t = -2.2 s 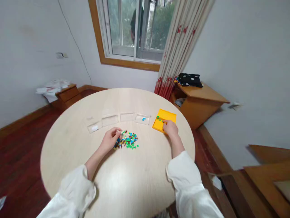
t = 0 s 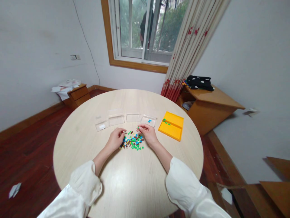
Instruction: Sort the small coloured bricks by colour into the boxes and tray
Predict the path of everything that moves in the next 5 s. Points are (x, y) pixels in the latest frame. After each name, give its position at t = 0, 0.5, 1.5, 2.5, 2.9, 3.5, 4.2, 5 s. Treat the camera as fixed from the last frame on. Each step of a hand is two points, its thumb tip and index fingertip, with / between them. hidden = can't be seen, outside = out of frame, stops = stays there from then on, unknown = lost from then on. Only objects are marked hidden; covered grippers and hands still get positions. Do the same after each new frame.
small green brick: (138, 127) (165, 122) (168, 128) (173, 126) stops
right hand: (138, 127)/(138, 127) (165, 123)/(161, 122) (173, 128)/(168, 127) (178, 130)/(174, 126) (176, 130)/(173, 127) (178, 126)/(175, 122) (140, 134)/(137, 135) (138, 137)/(138, 138)

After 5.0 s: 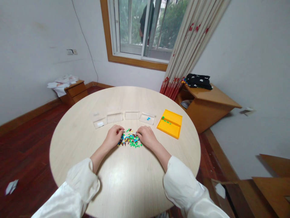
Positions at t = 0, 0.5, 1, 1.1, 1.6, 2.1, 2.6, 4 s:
small blue brick: hidden hidden (140, 125) (140, 125) (149, 114) (144, 116) stops
left hand: (122, 130)/(124, 131) (122, 130)/(124, 131) (122, 130)/(125, 131) (123, 130)/(125, 131) (122, 130)/(124, 130) (123, 130)/(123, 133) (129, 130)/(129, 128) (128, 129)/(127, 129)
right hand: (137, 134)/(136, 135) (138, 132)/(135, 130) (139, 124)/(139, 122) (138, 125)/(139, 122) (150, 116)/(147, 114) (146, 116)/(144, 116) (147, 115)/(145, 115) (135, 132)/(131, 131)

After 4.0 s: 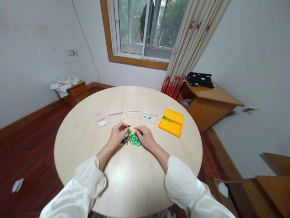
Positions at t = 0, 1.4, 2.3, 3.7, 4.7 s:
small dark brown brick: (130, 126) (115, 119) hidden hidden (113, 124)
small green brick: hidden hidden hidden (128, 121) (134, 128)
left hand: (130, 128)/(129, 128) (114, 120)/(116, 119) (117, 120)/(119, 119) (128, 122)/(126, 122) (136, 129)/(133, 131)

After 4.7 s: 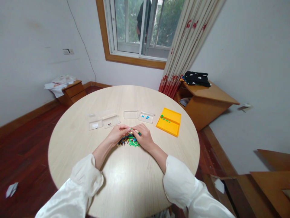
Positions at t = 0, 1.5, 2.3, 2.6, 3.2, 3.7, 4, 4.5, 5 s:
small green brick: (131, 129) (163, 117) hidden hidden hidden hidden hidden hidden hidden
small green brick: hidden hidden (126, 131) (127, 131) (126, 129) (130, 129) (130, 129) stops
left hand: (133, 130)/(130, 132) (124, 123)/(123, 125) (126, 132)/(128, 131) (125, 132)/(127, 132) (125, 129)/(127, 130) (131, 129)/(128, 128) (131, 129)/(128, 128) (128, 126)/(127, 126) (125, 131)/(124, 130)
right hand: (132, 130)/(129, 130) (164, 117)/(162, 117) (137, 129)/(134, 129) (136, 129)/(134, 129) (135, 128)/(133, 129) (131, 130)/(129, 129) (131, 130)/(129, 129) (131, 130)/(130, 129) (133, 128)/(132, 129)

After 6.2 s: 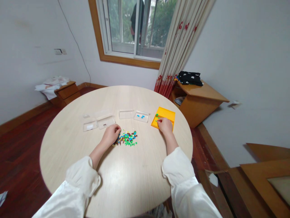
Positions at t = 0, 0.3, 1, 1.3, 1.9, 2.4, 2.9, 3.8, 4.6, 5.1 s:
small green brick: hidden hidden (123, 127) (125, 128) (132, 123) (158, 118) (157, 121) stops
small green brick: hidden hidden hidden hidden hidden hidden hidden (121, 127) (125, 127) (133, 123)
left hand: (120, 130)/(121, 132) (120, 130)/(121, 131) (124, 128)/(123, 127) (126, 129)/(124, 129) (122, 126)/(121, 127) (118, 131)/(119, 133) (118, 132)/(118, 133) (123, 126)/(121, 128) (127, 128)/(125, 131) (124, 127)/(122, 131)
right hand: (159, 122)/(158, 121) (158, 122)/(156, 121) (131, 126)/(128, 124) (125, 130)/(122, 128) (132, 124)/(132, 126) (160, 120)/(158, 119) (159, 122)/(157, 121) (139, 120)/(136, 119) (126, 129)/(124, 129) (134, 122)/(132, 122)

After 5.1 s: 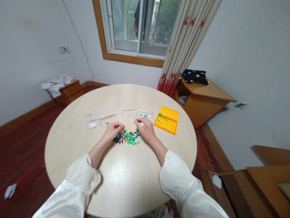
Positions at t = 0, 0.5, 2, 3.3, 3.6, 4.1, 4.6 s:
small green brick: (135, 122) (161, 122) hidden (160, 121) (160, 121) hidden hidden
small green brick: hidden hidden (124, 126) (126, 127) (127, 127) (153, 114) (160, 119)
left hand: (126, 125)/(124, 130) (121, 124)/(120, 129) (124, 126)/(124, 126) (129, 127)/(126, 126) (130, 128)/(127, 127) (122, 121)/(121, 123) (124, 129)/(127, 129)
right hand: (137, 121)/(134, 121) (162, 123)/(161, 121) (156, 117)/(153, 116) (128, 129)/(124, 128) (128, 129)/(126, 130) (155, 115)/(154, 116) (162, 120)/(161, 119)

